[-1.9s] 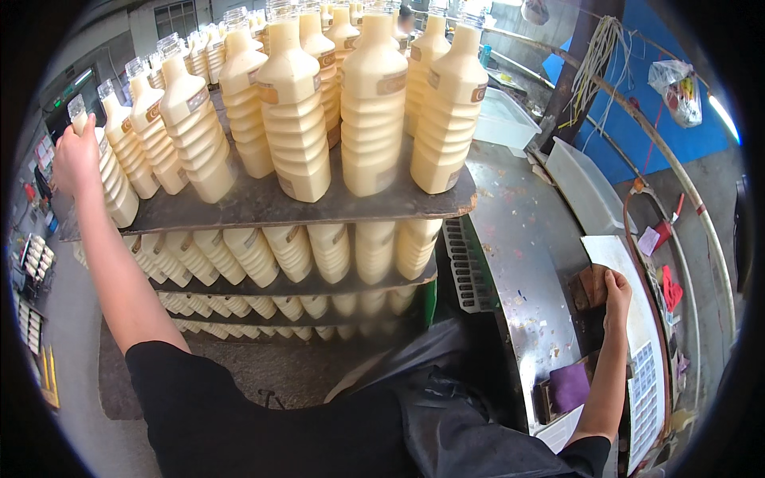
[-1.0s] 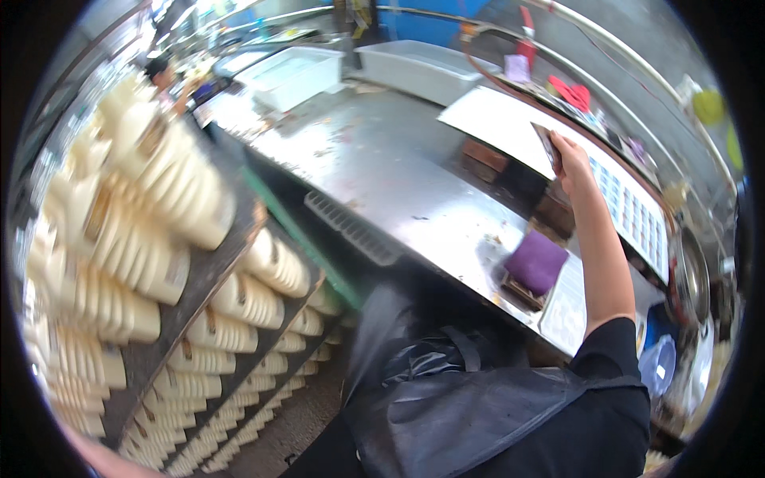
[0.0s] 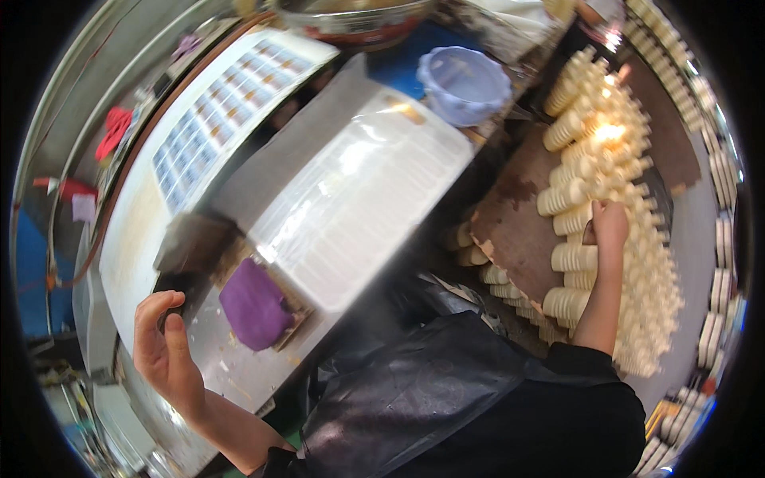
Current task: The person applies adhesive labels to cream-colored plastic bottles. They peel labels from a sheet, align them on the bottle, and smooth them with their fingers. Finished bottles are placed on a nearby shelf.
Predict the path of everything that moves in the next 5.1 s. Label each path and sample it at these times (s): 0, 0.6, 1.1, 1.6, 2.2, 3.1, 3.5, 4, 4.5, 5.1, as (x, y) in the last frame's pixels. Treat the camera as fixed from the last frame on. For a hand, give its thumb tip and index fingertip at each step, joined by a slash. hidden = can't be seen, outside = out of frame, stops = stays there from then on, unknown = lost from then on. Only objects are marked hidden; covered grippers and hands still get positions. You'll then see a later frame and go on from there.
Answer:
cream ribbed bottle: (574, 220) (574, 221) (562, 203) (382, 271) (243, 266) (229, 268) stops
brown scraper: (589, 233) (583, 217) (573, 211) (506, 254) (340, 253) (380, 243) (397, 239) (462, 196) (434, 180) (405, 138)
translucent white cover sheet: (356, 194) (356, 194) (356, 194) (356, 194) (356, 194) (347, 202) (333, 187) (373, 145) (357, 153) (352, 165)
left hand: (174, 314)/(171, 297) (261, 246)/(264, 228) (268, 268)/(270, 254) (374, 327)/(339, 223) (216, 279)/(213, 261) (232, 311)/(206, 301) (235, 310)/(208, 300) (236, 312)/(206, 302) (233, 313)/(205, 301) (236, 318)/(207, 304)
right hand: (597, 200)/(602, 207) (590, 185)/(610, 178) (573, 186)/(581, 187) (422, 235)/(402, 192) (288, 231)/(289, 222) (358, 298)/(356, 290) (367, 191)/(371, 192) (450, 153)/(456, 153) (417, 135)/(422, 123) (383, 123)/(394, 119)

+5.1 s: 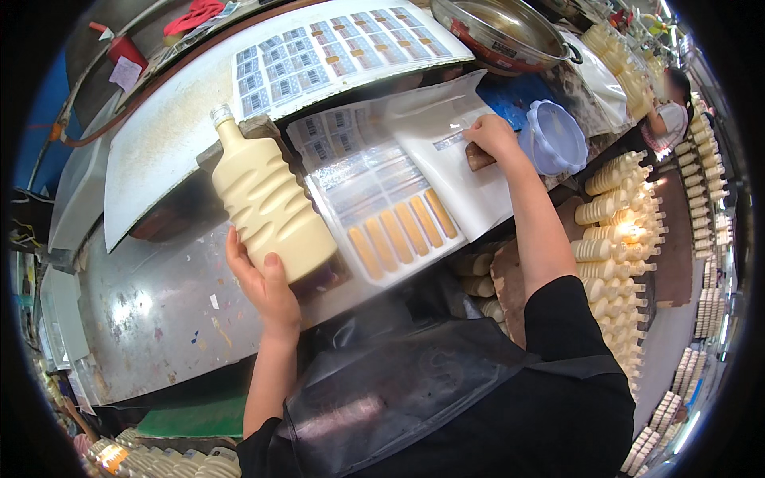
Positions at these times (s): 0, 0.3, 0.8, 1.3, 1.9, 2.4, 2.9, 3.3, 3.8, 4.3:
brown scraper: (478, 157) (478, 164) (486, 166) (403, 214) (388, 238) (401, 241) (445, 198) (507, 176) (579, 177) (639, 188)
translucent white cover sheet: (454, 155) (454, 155) (454, 155) (454, 155) (454, 155) (454, 155) (467, 135) (468, 127) (526, 127) (576, 123)
narrow blue label strip: (451, 141) (450, 148) (458, 149) (360, 172) (352, 186) (358, 188) hidden hidden hidden hidden
right hand: (466, 135)/(476, 136) (465, 145)/(472, 142) (473, 140)/(481, 143) (381, 171)/(386, 174) (371, 193)/(363, 182) (383, 194)/(386, 182) (436, 157)/(445, 161) (492, 133)/(485, 127) (572, 124)/(568, 116) (644, 132)/(639, 118)

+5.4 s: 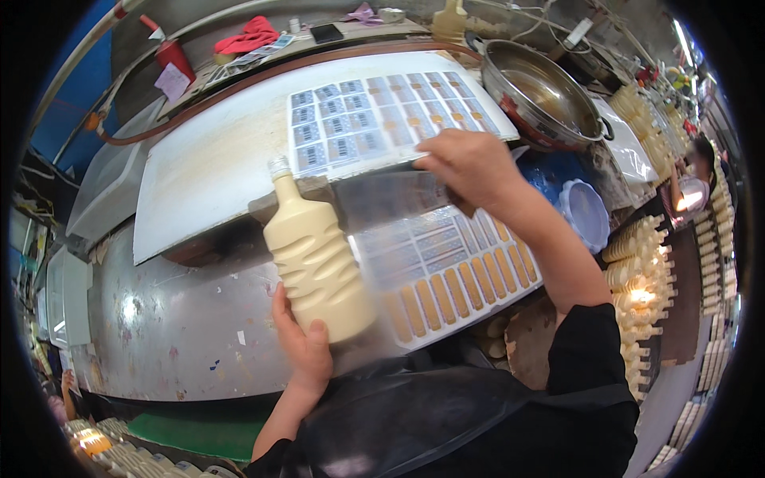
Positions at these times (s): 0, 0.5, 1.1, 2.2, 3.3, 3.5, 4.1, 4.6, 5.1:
brown scraper: (461, 201) hidden hidden (517, 265) (459, 142) (437, 195) (453, 191) (464, 167) (539, 158)
sheet of blue and barcode labels: (388, 117) (382, 115) (385, 114) (461, 157) (380, 116) (377, 112) (402, 115) (396, 110) (397, 123)
left hand: (318, 321)/(280, 283) (314, 321)/(290, 285) (258, 228)/(242, 199) (350, 87)/(397, 125) (346, 131)/(344, 128) (348, 129)/(349, 126) (351, 141)/(359, 139) (347, 146)/(355, 140) (369, 174)/(376, 167)
right hand: (425, 165)/(428, 156) (357, 164)/(358, 166) (351, 167)/(351, 168) (515, 238)/(529, 241) (458, 99)/(458, 97) (416, 138)/(440, 111) (479, 141)/(472, 157) (470, 128)/(460, 133) (528, 110)/(516, 115)

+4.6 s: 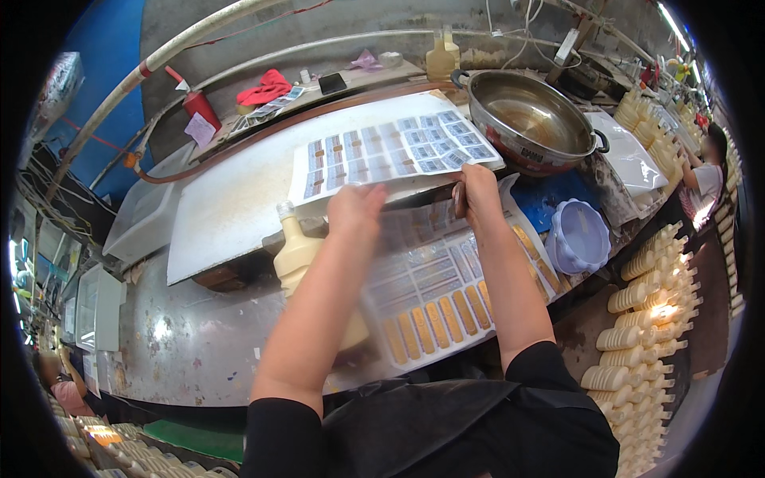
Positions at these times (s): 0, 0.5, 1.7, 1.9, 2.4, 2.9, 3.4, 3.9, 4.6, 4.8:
brown scraper: (459, 201) (526, 183) (529, 244) (487, 308) (458, 333) (416, 364) (378, 318) (370, 293) (367, 298) (365, 299)
gold lettered label: (423, 330) (423, 330) (423, 330) (423, 330) (425, 333) (363, 307) (305, 276) (302, 259) stops
left hand: (349, 189)/(358, 183) (353, 215)/(363, 207) (315, 322)/(280, 290) (352, 354)/(351, 337) (351, 352)/(353, 347) (374, 328)/(360, 306) (295, 275)/(303, 271) (285, 266)/(281, 270) (277, 256)/(290, 249) (296, 257)/(292, 251)
right hand: (462, 163)/(453, 169) (510, 138)/(502, 145) (480, 209)/(473, 208) (448, 274)/(445, 271) (449, 363)/(438, 348) (381, 319)/(378, 310) (327, 271)/(326, 265) (329, 244)/(337, 249) (323, 250)/(331, 241) (320, 254)/(329, 243)

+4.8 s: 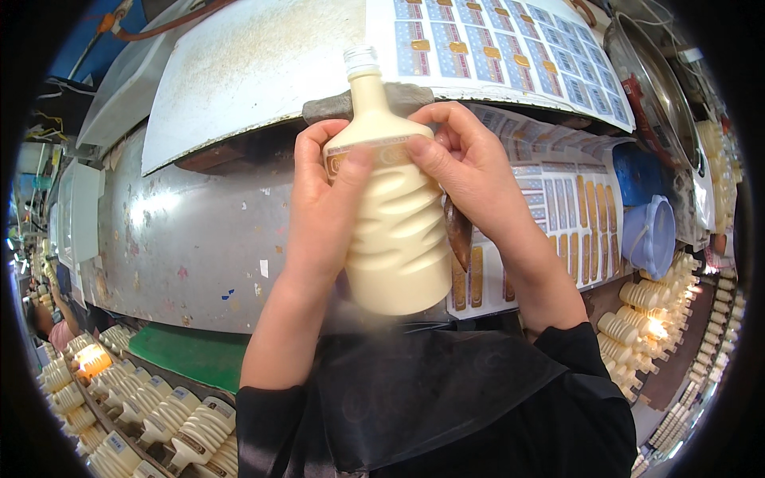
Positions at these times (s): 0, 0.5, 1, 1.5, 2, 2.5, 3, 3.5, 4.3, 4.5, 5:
brown scraper: (458, 232) (463, 227) (453, 235) (462, 224) (455, 233) (456, 240) (457, 237) (468, 233) (459, 232) (457, 232) (472, 238)
left hand: (366, 144)/(348, 127) (364, 143)/(349, 127) (366, 139)/(351, 127) (370, 139)/(349, 128) (365, 140)/(346, 126) (365, 140)/(344, 127) (367, 140)/(346, 128) (294, 138)/(337, 129) (333, 145)/(360, 140) (328, 145)/(361, 139) (400, 209)/(374, 161)
right hand: (404, 145)/(411, 127) (415, 136)/(412, 129) (410, 137)/(411, 128) (418, 129)/(411, 126) (421, 135)/(408, 130) (411, 146)/(406, 129) (415, 144)/(405, 129) (441, 136)/(419, 130) (414, 142)/(416, 131) (416, 143)/(420, 130) (432, 158)/(433, 127)

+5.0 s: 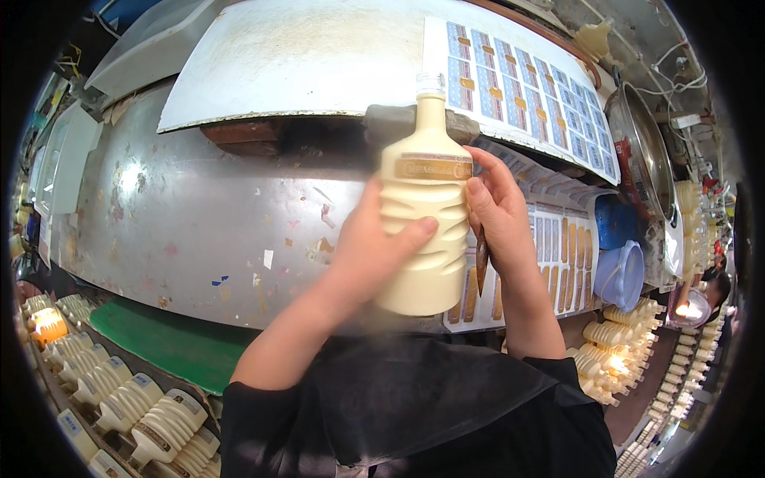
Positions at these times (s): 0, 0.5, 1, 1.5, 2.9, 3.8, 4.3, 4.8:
brown scraper: (482, 255) (488, 252) (489, 251) (481, 245) (497, 241) (481, 247) (477, 262) (472, 253)
gold lettered label: (433, 167) (447, 169) (440, 168) (430, 168) (433, 170) (414, 168) stops
left hand: (431, 219)/(405, 173) (450, 227)/(404, 168) (439, 223)/(400, 162) (400, 154)/(397, 146) (423, 211)/(375, 150) (402, 157)/(383, 142) (379, 156)/(377, 140) (380, 156)/(377, 139)
right hand: (463, 180)/(460, 155) (468, 177)/(462, 154) (460, 182)/(463, 152) (455, 162)/(448, 152) (483, 153)/(452, 147) (465, 156)/(437, 142) (455, 162)/(438, 143) (456, 160)/(436, 146)

